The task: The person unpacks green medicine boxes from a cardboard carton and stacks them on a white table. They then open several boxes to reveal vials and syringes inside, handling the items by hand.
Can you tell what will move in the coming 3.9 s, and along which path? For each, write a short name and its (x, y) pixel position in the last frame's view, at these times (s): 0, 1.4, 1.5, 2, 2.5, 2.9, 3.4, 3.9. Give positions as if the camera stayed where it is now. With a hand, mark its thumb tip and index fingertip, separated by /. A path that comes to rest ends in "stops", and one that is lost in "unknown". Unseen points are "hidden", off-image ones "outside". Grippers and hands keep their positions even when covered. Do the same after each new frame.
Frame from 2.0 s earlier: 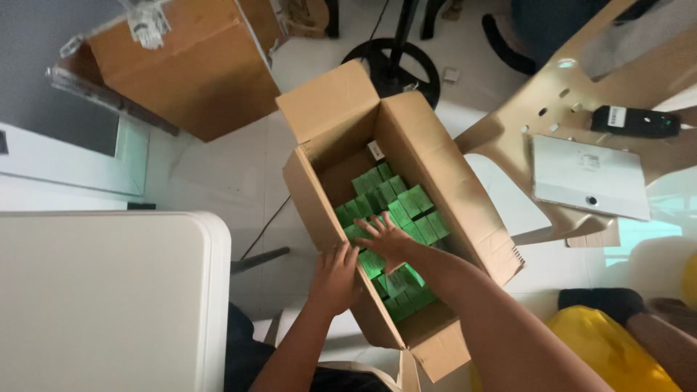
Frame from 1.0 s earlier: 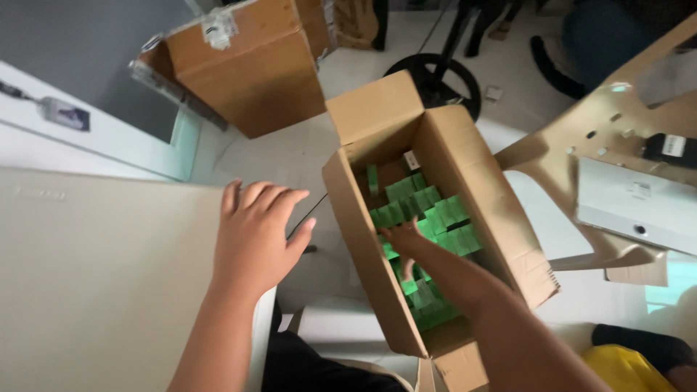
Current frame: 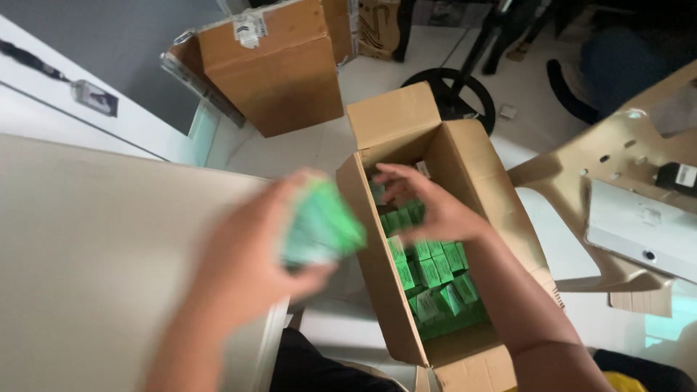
green ceftriaxone box: (321, 225) (115, 318) stops
green ceftriaxone box: hidden (208, 211) (164, 253) (158, 227) (155, 225) outside stops
green ceftriaxone box: hidden (416, 229) (432, 228) hidden hidden hidden hidden hidden
bunch of green medicine boxes: hidden hidden hidden hidden hidden (435, 251) (322, 295) (171, 231)
left hand: (323, 267)/(307, 173) (242, 225)/(164, 147) (193, 249)/(117, 163) (180, 248)/(113, 172) (177, 245)/(98, 170) (196, 231)/(129, 146) (301, 336)/(347, 230) (196, 279)/(139, 175)
right hand: (392, 244)/(378, 167) (414, 236)/(406, 205) (423, 224)/(420, 200) (405, 256)/(422, 228) (414, 277)/(411, 236) (419, 252)/(417, 213) (389, 303)/(341, 317) (282, 250)/(245, 245)

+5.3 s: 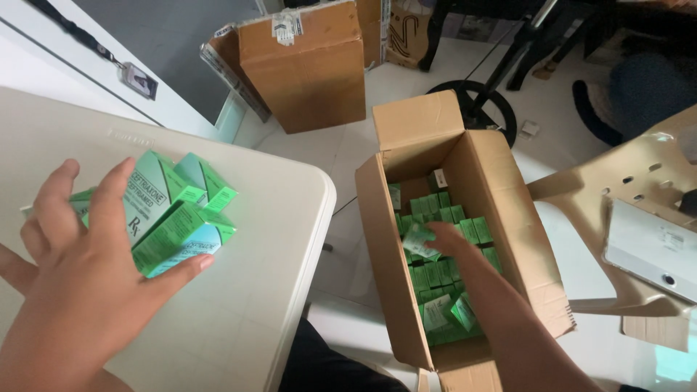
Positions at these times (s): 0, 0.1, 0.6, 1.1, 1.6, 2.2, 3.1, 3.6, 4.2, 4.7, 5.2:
bunch of green medicine boxes: (174, 216) (171, 214) (118, 182) stops
pair of green medicine boxes: (421, 241) (416, 239) (423, 262) (357, 247) (184, 260) (167, 264) (148, 255) stops
bunch of three green medicine boxes: hidden hidden hidden hidden (461, 228) (458, 231) (340, 280) (174, 277) (49, 275) (46, 297) (46, 297)
pair of green medicine boxes: hidden hidden hidden hidden hidden hidden hidden hidden (456, 257) (433, 212) (203, 285)
left hand: (198, 269)/(118, 173) (198, 266)/(114, 171) (239, 266)/(180, 168) (390, 309)/(342, 178) (200, 286)/(159, 172) (182, 294)/(131, 182) (327, 339)/(318, 193) unknown
right hand: (425, 248)/(424, 226) (421, 251)/(418, 222) (425, 273)/(436, 241) (383, 290)/(343, 207) (442, 237)/(478, 212) (439, 243)/(465, 218) (392, 303)/(390, 199) (449, 271)/(477, 236) (440, 261)/(472, 240) (443, 225)/(438, 185) (240, 253)/(200, 200)

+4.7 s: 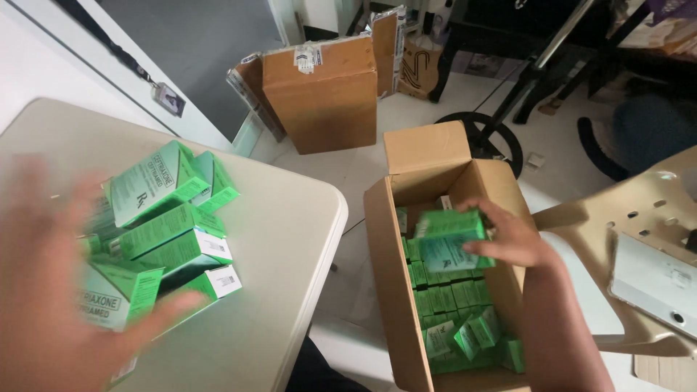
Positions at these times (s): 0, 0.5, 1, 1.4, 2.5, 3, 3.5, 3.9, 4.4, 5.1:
bunch of three green medicine boxes: (109, 299) (109, 299) (22, 322) outside hidden hidden hidden hidden hidden hidden
pair of green medicine boxes: (453, 241) (266, 290) (145, 290) (153, 262) (178, 220) stops
green ceftriaxone box: hidden (36, 365) (32, 358) (34, 339) outside outside outside outside outside outside
left hand: (187, 293)/(102, 186) (280, 351)/(242, 239) (95, 363)/outside (94, 375)/outside outside outside outside outside outside outside
right hand: (463, 254)/(458, 215) (283, 269)/(251, 218) (147, 277)/(172, 220) (148, 241)/(167, 173) outside outside outside outside outside outside

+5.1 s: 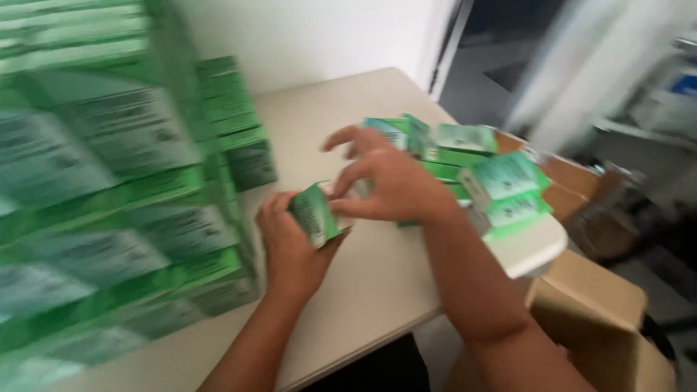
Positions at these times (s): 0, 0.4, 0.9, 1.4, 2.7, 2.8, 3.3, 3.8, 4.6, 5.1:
green ceftriaxone box: (319, 215) (336, 221) (347, 216) (348, 210) (331, 215) (329, 216) (319, 214) (275, 183) (254, 169) (255, 172)
green ceftriaxone box: (387, 134) (387, 134) (387, 134) (387, 134) (387, 134) (387, 134) (387, 134) (387, 134) (386, 137) (327, 194)
left hand: (348, 232)/(295, 193) (355, 242)/(310, 201) (362, 240)/(312, 205) (363, 235)/(310, 200) (353, 227)/(298, 191) (351, 225)/(293, 190) (341, 223)/(285, 182) (322, 226)/(269, 188) (316, 223)/(268, 184) (358, 227)/(293, 179)
right hand: (340, 205)/(341, 196) (351, 207)/(358, 206) (366, 167)/(371, 168) (372, 134)/(378, 133) (354, 192)/(315, 174) (347, 196)/(312, 179) (341, 224)/(311, 206) (293, 193)/(283, 176) (362, 146)/(387, 98) (326, 190)/(330, 154)

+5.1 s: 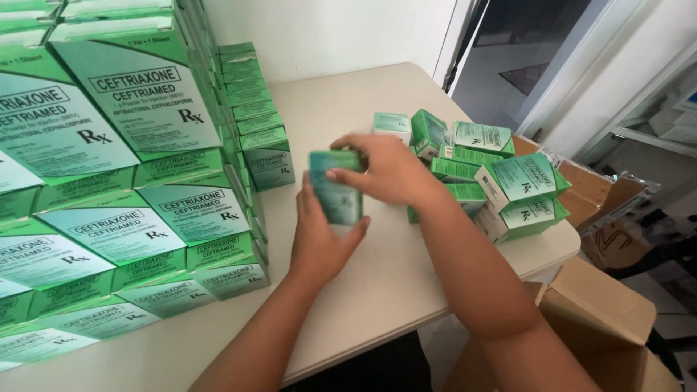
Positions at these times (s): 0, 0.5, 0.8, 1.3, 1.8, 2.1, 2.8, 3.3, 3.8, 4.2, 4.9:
green ceftriaxone box: (337, 187) (324, 203) (327, 202) (329, 203) (329, 204) (331, 206) (331, 204) (329, 202) (321, 202) (321, 203) (307, 196)
left hand: (365, 221)/(304, 170) (347, 221)/(300, 177) (346, 219)/(305, 177) (346, 220)/(307, 174) (341, 228)/(310, 173) (344, 230)/(313, 173) (341, 227)/(317, 173) (339, 227)/(312, 171) (348, 221)/(301, 171) (350, 221)/(291, 169) (337, 216)/(278, 168)
right hand: (336, 183)/(342, 148) (330, 205)/(333, 179) (341, 164)/(338, 157) (361, 199)/(345, 193) (345, 205)/(336, 197) (344, 204)/(345, 198) (348, 184)/(347, 187) (360, 153)/(358, 154) (347, 165)/(337, 148) (337, 181)/(319, 169) (327, 199)/(297, 183)

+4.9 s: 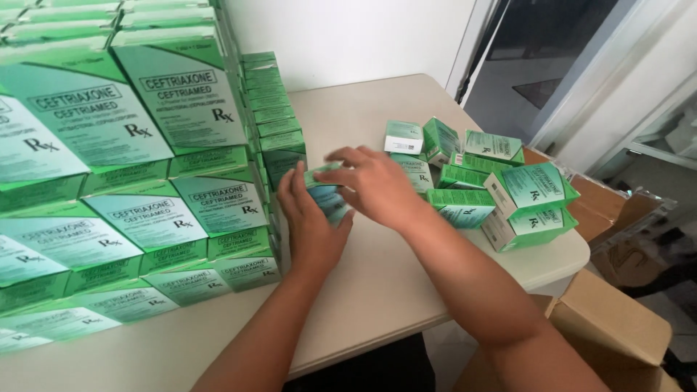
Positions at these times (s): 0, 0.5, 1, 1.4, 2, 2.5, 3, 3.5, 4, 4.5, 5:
green ceftriaxone box: (326, 192) (286, 170) stops
green ceftriaxone box: (404, 137) (404, 137) (391, 134) (343, 191) (362, 190) (361, 208) (365, 211) (364, 207) (346, 204) (348, 205) (344, 201)
left hand: (351, 215)/(297, 164) (351, 227)/(304, 173) (357, 223)/(322, 174) (320, 187)/(326, 172) (350, 206)/(336, 174) (367, 228)/(350, 187) (375, 232)/(360, 185) (379, 221)/(355, 182) (367, 223)/(331, 177) (370, 228)/(333, 181) (360, 221)/(331, 179)
right hand: (343, 197)/(316, 180) (313, 175)/(296, 152) (384, 155)/(388, 132) (344, 227)/(342, 198) (375, 183)/(361, 154) (369, 222)/(348, 199) (386, 240)/(369, 210) (373, 219)/(394, 206) (371, 200)/(370, 189) (360, 206)/(358, 202) (358, 191)/(362, 200)

